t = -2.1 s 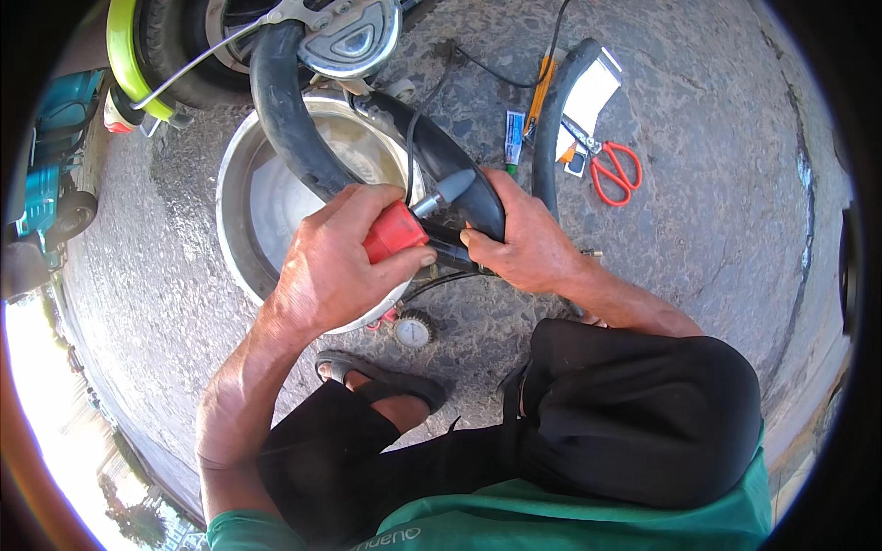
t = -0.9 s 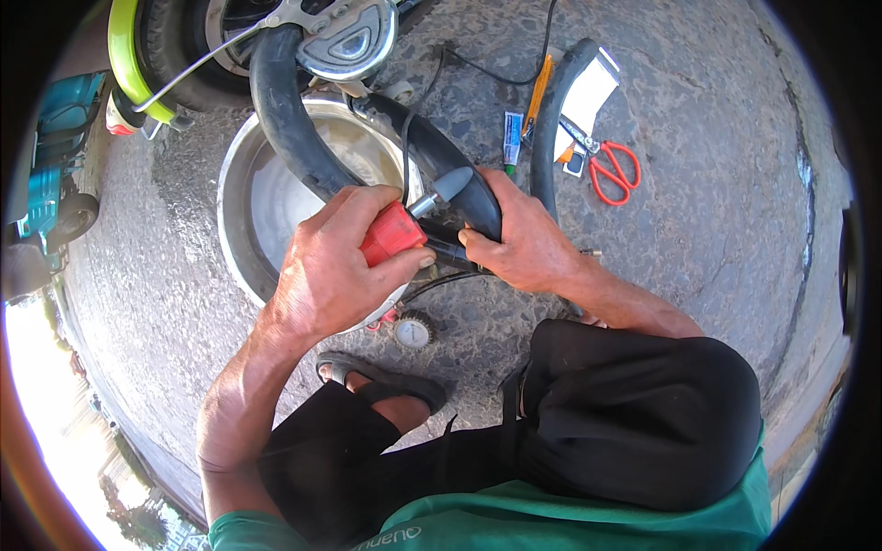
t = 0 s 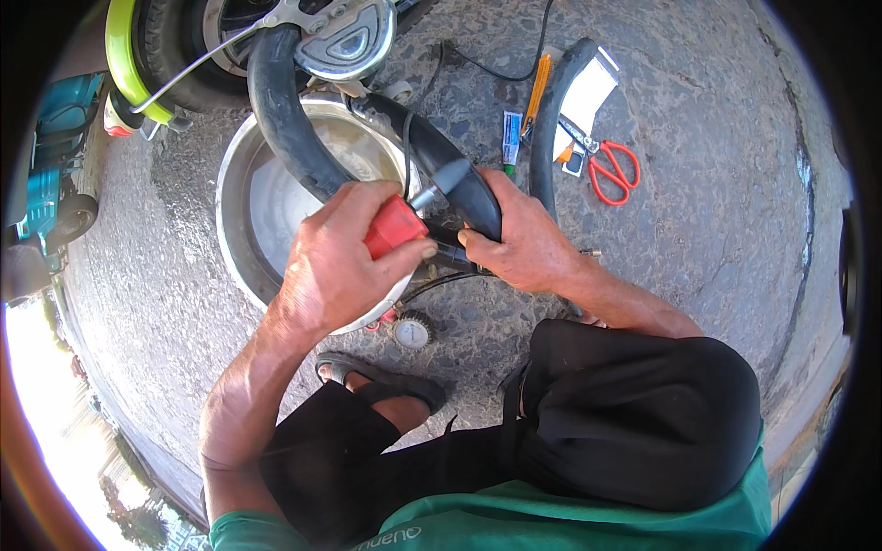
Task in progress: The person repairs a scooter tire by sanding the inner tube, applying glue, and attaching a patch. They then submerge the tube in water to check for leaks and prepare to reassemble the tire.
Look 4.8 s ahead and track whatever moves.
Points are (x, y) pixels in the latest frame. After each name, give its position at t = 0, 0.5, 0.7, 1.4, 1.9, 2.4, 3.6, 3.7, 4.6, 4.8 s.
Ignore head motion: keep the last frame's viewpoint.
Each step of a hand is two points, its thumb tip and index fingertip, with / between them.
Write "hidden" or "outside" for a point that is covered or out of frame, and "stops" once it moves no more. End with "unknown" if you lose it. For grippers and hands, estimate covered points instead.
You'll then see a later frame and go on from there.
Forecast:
red rotary grinder: (397, 225) (391, 220) (389, 220) (392, 223) (394, 231) (389, 238) (396, 237) stops
left hand: (422, 249)/(395, 190) (413, 246)/(389, 185) (411, 244)/(387, 185) (412, 248)/(390, 187) (415, 255)/(396, 194) (409, 266)/(390, 201) (415, 271)/(398, 199) stops
right hand: (467, 234)/(471, 181) (464, 236)/(465, 191) (465, 238)/(464, 197) (473, 226)/(457, 199) (474, 224)/(457, 204) (476, 220)/(463, 202) (468, 229)/(455, 197) (467, 232)/(454, 197) (463, 236)/(458, 201) (466, 234)/(464, 196)

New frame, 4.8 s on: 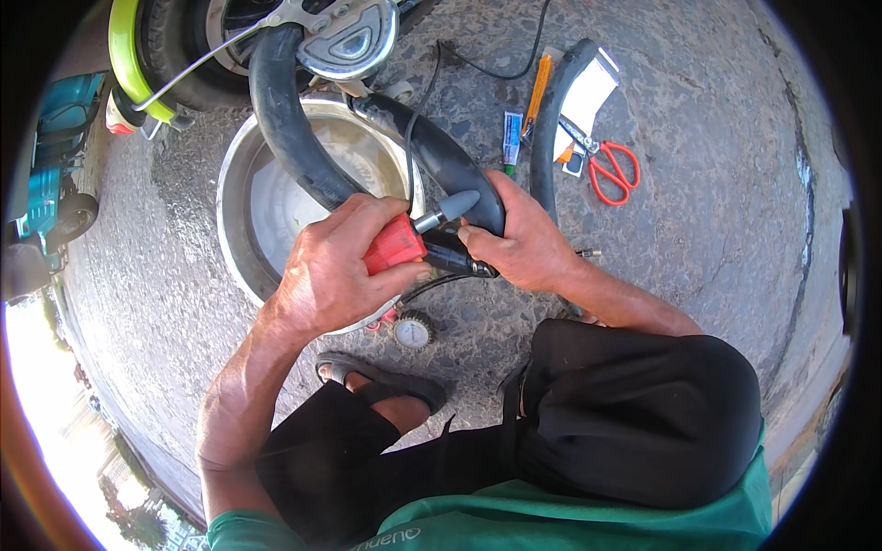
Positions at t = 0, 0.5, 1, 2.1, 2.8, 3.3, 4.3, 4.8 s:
red rotary grinder: (397, 241) (391, 241) (397, 245) (377, 226) (382, 222) (390, 216) (388, 230) (389, 230)
left hand: (415, 274)/(401, 206) (412, 268)/(394, 205) (417, 271)/(401, 210) (401, 248)/(375, 195) (409, 247)/(383, 194) (413, 240)/(390, 186) (410, 255)/(389, 196) (409, 255)/(391, 196)
right hand: (465, 233)/(464, 195) (470, 228)/(472, 175) (470, 229)/(473, 178) (473, 221)/(463, 198) (465, 235)/(459, 200) (460, 240)/(460, 200) (468, 232)/(470, 180) (470, 234)/(473, 175)

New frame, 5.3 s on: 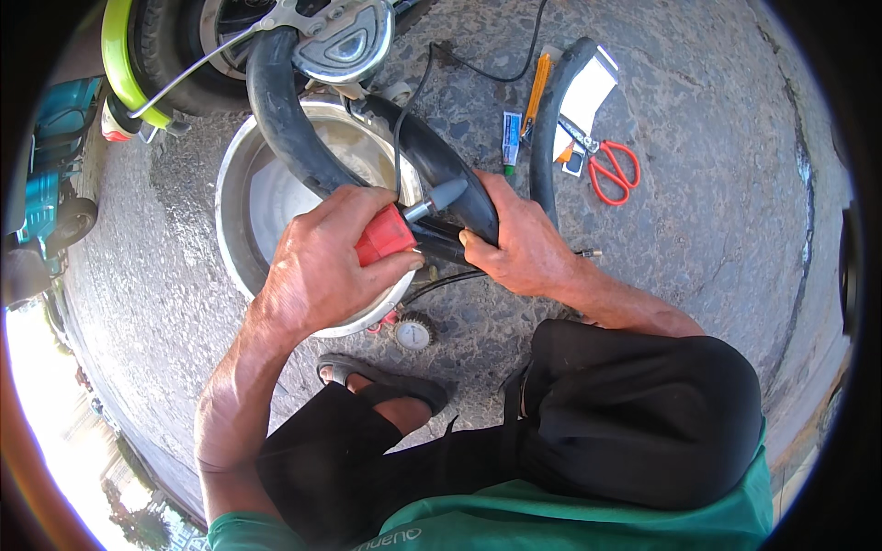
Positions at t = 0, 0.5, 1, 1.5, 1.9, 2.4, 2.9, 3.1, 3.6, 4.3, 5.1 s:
red rotary grinder: (387, 231) (391, 236) (384, 224) (397, 239) (371, 213) (381, 220) (385, 223) (390, 229) (384, 224) stops
black scooter inner tube: (441, 160) (442, 160) (440, 156) (443, 162) (456, 167) (457, 165) (459, 165) (458, 163) (457, 164) (457, 165) (450, 161)
left hand: (406, 260)/(389, 200) (412, 261)/(394, 201) (408, 248)/(386, 189) (416, 266)/(400, 206) (397, 238)/(371, 179) (402, 245)/(381, 184) (409, 249)/(386, 188) (409, 255)/(389, 191) (407, 251)/(385, 189) (407, 248)/(386, 186) (411, 245)/(387, 187)
right hand: (471, 235)/(474, 178) (471, 233)/(472, 175) (469, 234)/(472, 179) (468, 235)/(470, 182) (469, 232)/(461, 199) (477, 226)/(458, 204) (482, 222)/(459, 203) (483, 222)/(462, 205) (481, 223)/(460, 206) (468, 231)/(454, 208) (464, 241)/(461, 209)

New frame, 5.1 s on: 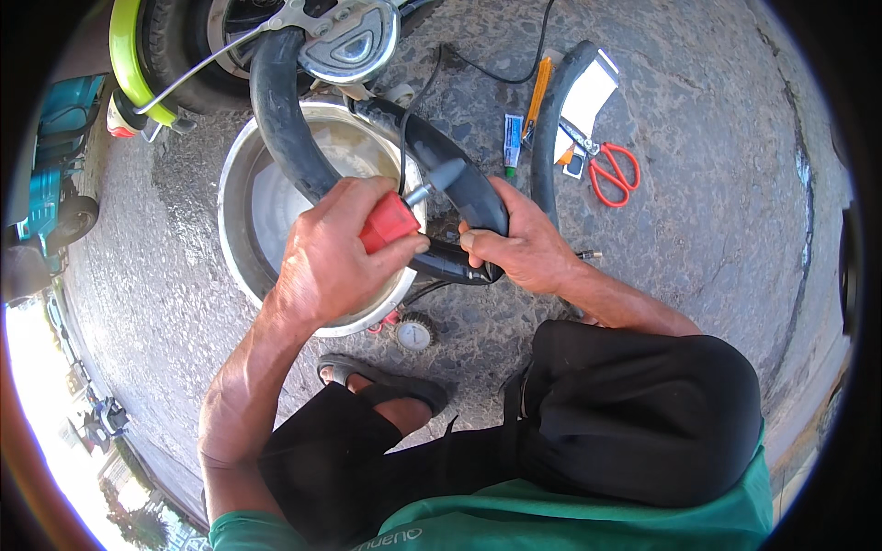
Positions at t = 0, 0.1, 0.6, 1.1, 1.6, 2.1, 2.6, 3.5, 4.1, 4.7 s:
red rotary grinder: (390, 219) (383, 215) (370, 209) (377, 155) (420, 152) (386, 193) (443, 336) (470, 313) (401, 216) (410, 220)
left hand: (413, 244)/(389, 187) (409, 237)/(383, 181) (393, 230)/(372, 173) (438, 211)/(373, 91) (439, 203)/(431, 91) (409, 251)/(399, 154) (452, 356)/(456, 332) (479, 330)/(488, 298) (419, 239)/(399, 185) (424, 244)/(409, 187)
right hand: (465, 242)/(463, 210) (465, 241)/(463, 209) (465, 233)/(461, 199) (463, 231)/(462, 190) (463, 228)/(458, 196) (465, 219)/(455, 196) (466, 218)/(464, 191) (468, 223)/(465, 192) stops

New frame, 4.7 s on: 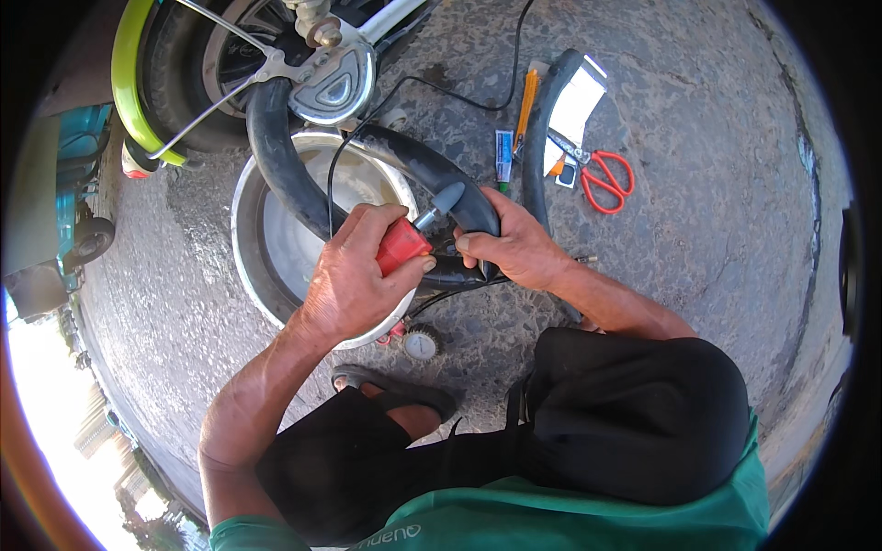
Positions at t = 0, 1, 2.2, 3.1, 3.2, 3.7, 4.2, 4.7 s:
red rotary grinder: (404, 242) (388, 235) (470, 322) (475, 308) stops
black scooter inner tube: (441, 172) (450, 180) (451, 174) (421, 157) (405, 154) (402, 162) (462, 215) (439, 183)
blue and white glue tube: (504, 156) (504, 156) (504, 156) (504, 156) (504, 153) (500, 142) (495, 140) (384, 243)
green glue cap: (503, 187) (503, 187) hidden hidden hidden (480, 181) (479, 198) (440, 247)
left hand: (417, 264)/(401, 212) (406, 252)/(387, 204) (471, 337)/(477, 302) (538, 220)/(530, 207) (512, 172)/(502, 164) (490, 163)/(480, 163) (471, 168)/(464, 162) (401, 250)/(402, 235)
right hand: (459, 241)/(456, 218) (459, 242)/(456, 217) (462, 232)/(458, 208) (456, 235)/(450, 205) (449, 245)/(445, 216) (444, 256)/(439, 218) (452, 246)/(453, 224) (451, 254)/(448, 218)

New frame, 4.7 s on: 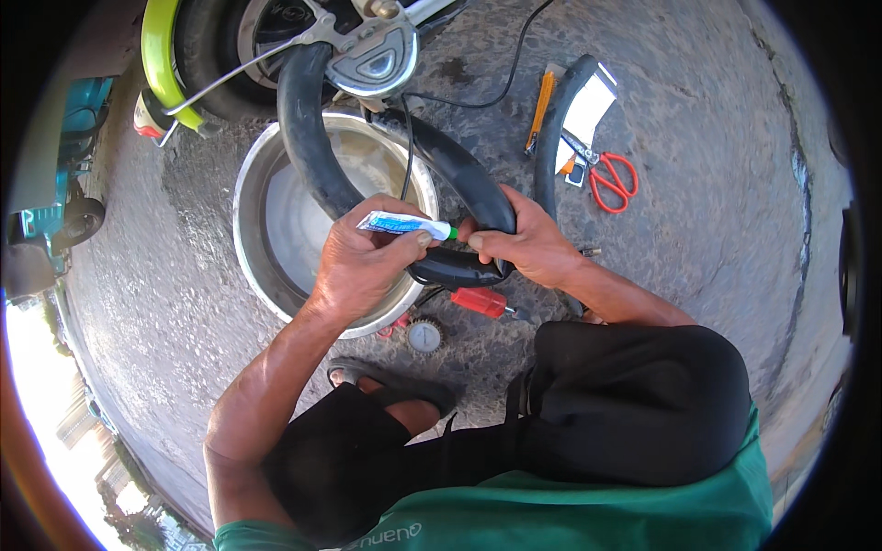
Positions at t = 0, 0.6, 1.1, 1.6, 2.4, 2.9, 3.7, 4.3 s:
blue and white glue tube: (405, 225) (424, 227) (445, 232) (440, 232) (438, 226) (426, 200) (431, 202) (456, 213)
green glue cap: (455, 234) (470, 231) (478, 232) (475, 230) (475, 224) (469, 237) stops
left hand: (423, 232)/(424, 217) (443, 235)/(444, 216) (441, 241)/(439, 228) (441, 238)/(436, 223) (441, 227)/(435, 224) (430, 209)/(428, 206) (433, 208)/(423, 202) (457, 224)/(452, 215)

